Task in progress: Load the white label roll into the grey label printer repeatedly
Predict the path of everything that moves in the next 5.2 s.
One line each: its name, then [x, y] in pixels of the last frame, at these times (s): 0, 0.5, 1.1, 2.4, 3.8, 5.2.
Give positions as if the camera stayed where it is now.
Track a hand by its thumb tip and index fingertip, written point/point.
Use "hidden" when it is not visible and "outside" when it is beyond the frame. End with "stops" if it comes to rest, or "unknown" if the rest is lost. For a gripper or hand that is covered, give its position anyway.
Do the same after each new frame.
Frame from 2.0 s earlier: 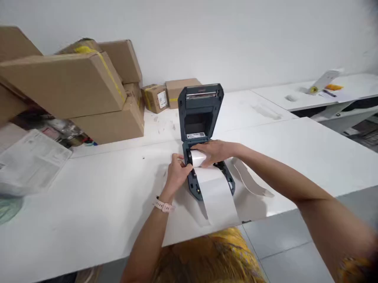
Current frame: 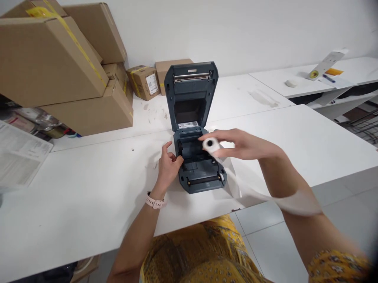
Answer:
grey label printer with hinged lid: [193, 133] [193, 133] [193, 133] [193, 133] [198, 155] [198, 156]
small white paper roll: [211, 146] [194, 157] [188, 157] [196, 158] hidden hidden
left hand: [180, 157]/[172, 143] [180, 157]/[173, 143] [182, 157]/[174, 144] [186, 154]/[174, 147] [192, 198]/[194, 175] [174, 171]/[181, 181]
right hand: [216, 152]/[203, 141] [193, 158]/[186, 152] [199, 182]/[189, 169] [206, 188]/[198, 178] [215, 184]/[203, 167] [201, 182]/[199, 170]

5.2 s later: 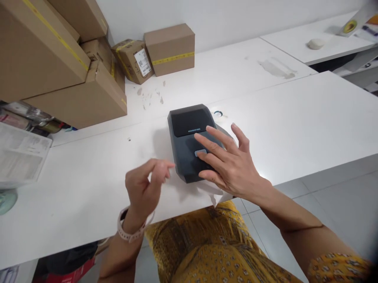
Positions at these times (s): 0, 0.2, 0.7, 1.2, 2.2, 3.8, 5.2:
grey label printer with hinged lid: [192, 143] [192, 143] [195, 140] [185, 120] stops
large white label roll: [219, 116] [219, 116] [219, 116] [219, 116] [219, 116] [229, 100] [186, 136]
small white paper roll: hidden hidden hidden [191, 145] [196, 144] [234, 130] [234, 130]
left hand: [163, 163]/[174, 172] [158, 144]/[167, 147] [167, 155]/[169, 140] [178, 158]/[185, 146] [169, 154]/[180, 150] stops
right hand: [197, 173]/[194, 159] [195, 172]/[194, 159] [225, 169]/[224, 128] outside/[187, 16] [193, 150]/[185, 144] [226, 102]/[214, 95] [194, 184]/[185, 160]

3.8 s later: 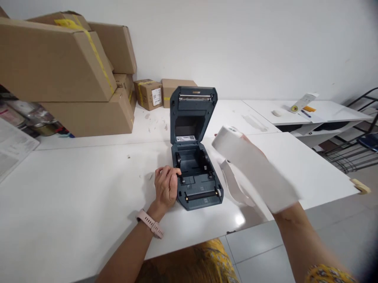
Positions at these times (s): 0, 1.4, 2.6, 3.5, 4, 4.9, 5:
grey label printer with hinged lid: [191, 148] [191, 148] [198, 164] [193, 170] [193, 170] [192, 173] [194, 173]
large white label roll: [227, 140] [191, 164] stops
left hand: [172, 174]/[182, 175] [173, 174]/[182, 176] [162, 211]/[163, 188] [180, 216]/[181, 202] [215, 225]/[205, 228] [195, 218]/[191, 177] [195, 219]/[192, 179]
right hand: [225, 141]/[214, 133] [192, 211]/[187, 184] [242, 168]/[212, 161] [227, 195]/[205, 185] [225, 194]/[205, 185] [195, 218]/[205, 193] [199, 217]/[204, 190]

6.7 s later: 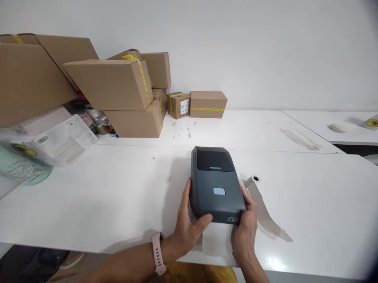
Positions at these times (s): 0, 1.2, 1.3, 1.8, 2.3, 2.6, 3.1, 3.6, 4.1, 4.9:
grey label printer with hinged lid: [216, 185] [219, 164] [219, 162] [213, 157] stops
large white label roll: hidden [208, 172] [208, 172] [208, 172] [209, 170] [234, 160] [238, 154] stops
small white paper roll: [255, 181] [255, 181] [255, 181] [255, 181] [255, 181] [255, 181] [255, 181] [255, 181] [276, 174] [211, 181]
left hand: [209, 213]/[189, 180] [182, 173]/[177, 150] [182, 160]/[179, 142] [193, 181]/[198, 183] [195, 177]/[194, 170] [196, 176]/[193, 159] stops

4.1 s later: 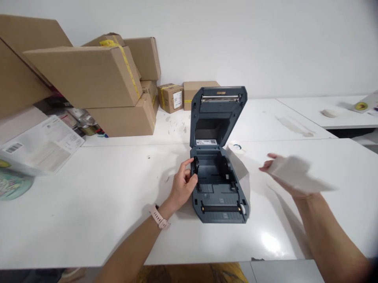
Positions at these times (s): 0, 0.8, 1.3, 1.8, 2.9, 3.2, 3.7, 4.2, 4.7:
grey label printer with hinged lid: [213, 152] [213, 152] [213, 152] [213, 152] [213, 152] [208, 146] [215, 176] stops
small white paper roll: [278, 166] [210, 180] [210, 178] [212, 179] stops
left hand: [196, 174]/[194, 160] [197, 174]/[193, 158] [198, 174]/[194, 160] [200, 174]/[195, 159] [203, 174]/[195, 158] [236, 230]/[237, 208] outside [213, 195]/[200, 171] [204, 218]/[193, 202]
right hand: [279, 161]/[266, 158] [206, 179]/[201, 172] [216, 196]/[207, 184] [216, 205]/[208, 197] [239, 182]/[232, 166] [251, 74]/[233, 78] [247, 205]/[231, 188] [240, 204]/[241, 174] [243, 203]/[236, 180]

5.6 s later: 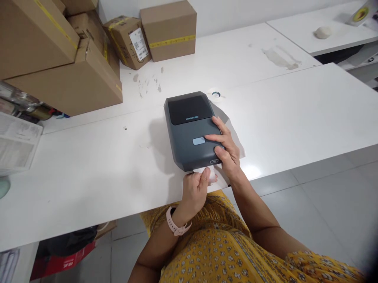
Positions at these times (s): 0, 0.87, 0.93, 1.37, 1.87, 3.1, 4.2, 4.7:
grey label printer with hinged lid: [194, 132] [194, 133] [195, 132] [195, 115] [185, 103] stops
large white label roll: [216, 97] [216, 97] [216, 97] [216, 97] [216, 97] [216, 97] [225, 85] [190, 126]
small white paper roll: [191, 132] [191, 132] [191, 132] [191, 132] [191, 132] hidden [235, 126] [235, 126]
left hand: [212, 167]/[218, 182] [199, 178]/[206, 193] [174, 168]/[186, 179] [174, 130]/[169, 120] [180, 131]/[169, 122] [174, 134]/[165, 111] [174, 134]/[167, 113] [172, 134]/[164, 115]
right hand: [216, 147]/[203, 137] [208, 152]/[201, 142] [216, 154]/[213, 134] [231, 115]/[241, 61] [194, 60]/[206, 9] unknown

